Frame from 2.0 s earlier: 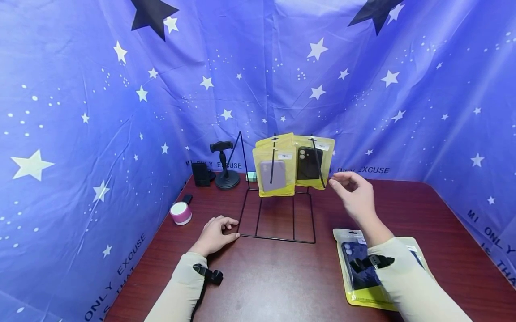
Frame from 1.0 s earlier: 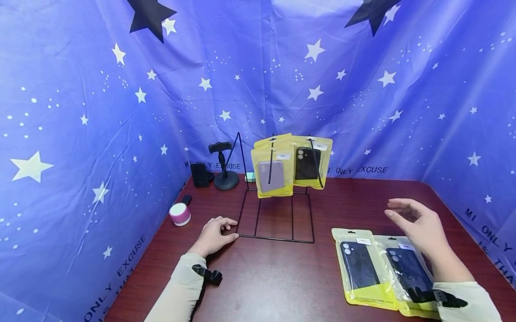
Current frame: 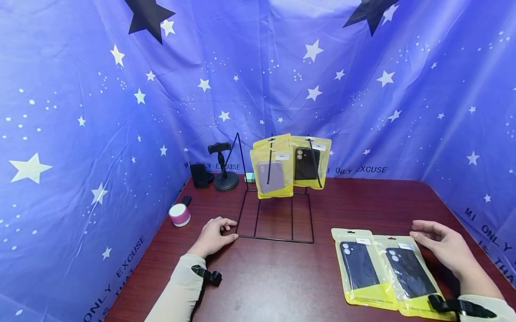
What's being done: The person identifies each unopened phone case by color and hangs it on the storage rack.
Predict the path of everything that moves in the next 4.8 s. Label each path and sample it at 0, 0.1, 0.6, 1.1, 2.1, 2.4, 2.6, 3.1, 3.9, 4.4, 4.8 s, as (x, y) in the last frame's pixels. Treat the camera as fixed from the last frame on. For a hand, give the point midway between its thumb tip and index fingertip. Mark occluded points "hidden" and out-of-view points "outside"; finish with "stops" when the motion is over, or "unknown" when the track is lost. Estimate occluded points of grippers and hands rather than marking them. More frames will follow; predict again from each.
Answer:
black phone case in yellow pouch: (411, 274) (411, 274) (411, 274) (411, 274) (413, 274) (416, 272) (418, 270) (421, 268) (415, 249) (403, 213) (396, 204)
right hand: (417, 231) (418, 233) (418, 239) (417, 241) (420, 242) (424, 240) (429, 239) (435, 236) (440, 217) (433, 196) (427, 182)

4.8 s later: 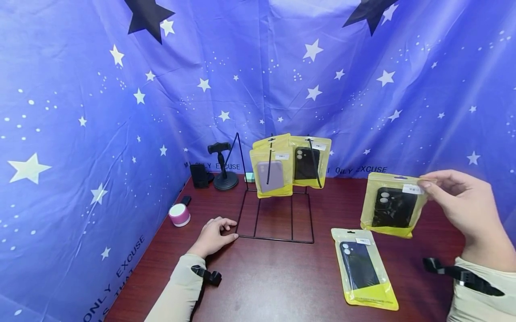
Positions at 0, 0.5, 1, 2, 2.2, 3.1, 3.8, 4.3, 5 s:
black phone case in yellow pouch: (393, 206) (384, 201) (375, 206) (345, 216) (336, 217) (316, 214) (315, 205) (311, 195) (309, 179)
right hand: (428, 182) (420, 179) (412, 185) (380, 194) (371, 197) (344, 192) (339, 184) (336, 174) (331, 157)

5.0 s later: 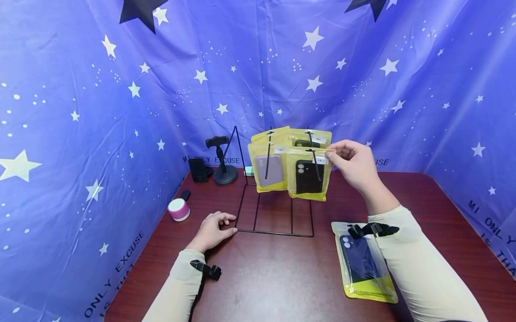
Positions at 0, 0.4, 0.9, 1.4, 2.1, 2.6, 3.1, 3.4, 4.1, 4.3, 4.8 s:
black phone case in yellow pouch: (309, 174) (309, 168) (309, 163) stops
right hand: (331, 152) (332, 146) (331, 140) (330, 138) (336, 143) (352, 159) (365, 191) (375, 201) (378, 214) (378, 217) (375, 223)

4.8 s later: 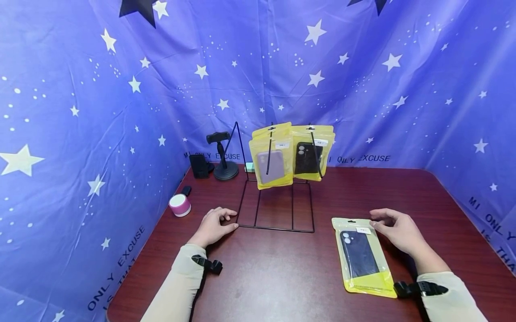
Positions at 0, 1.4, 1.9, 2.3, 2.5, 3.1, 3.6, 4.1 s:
black phone case in yellow pouch: (361, 255) (360, 255) (361, 255) (361, 250) (363, 246) (365, 240) (365, 219) (362, 197)
right hand: (376, 219) (374, 228) (373, 227) (376, 222) (379, 218) (383, 209) (387, 192) (387, 177)

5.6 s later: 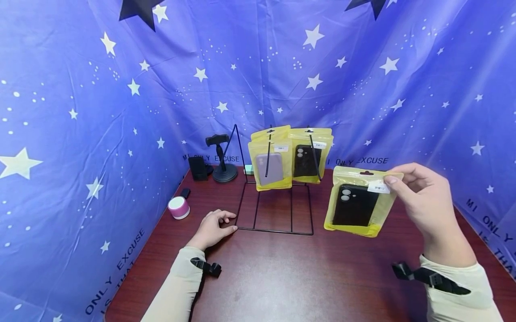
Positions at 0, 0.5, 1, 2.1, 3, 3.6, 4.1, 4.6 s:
black phone case in yellow pouch: (357, 203) (356, 208) (339, 214) (318, 206) (313, 186) (310, 173) (309, 167) (309, 165)
right hand: (393, 178) (389, 182) (370, 187) (342, 180) (335, 163) (332, 151) (330, 144) (330, 143)

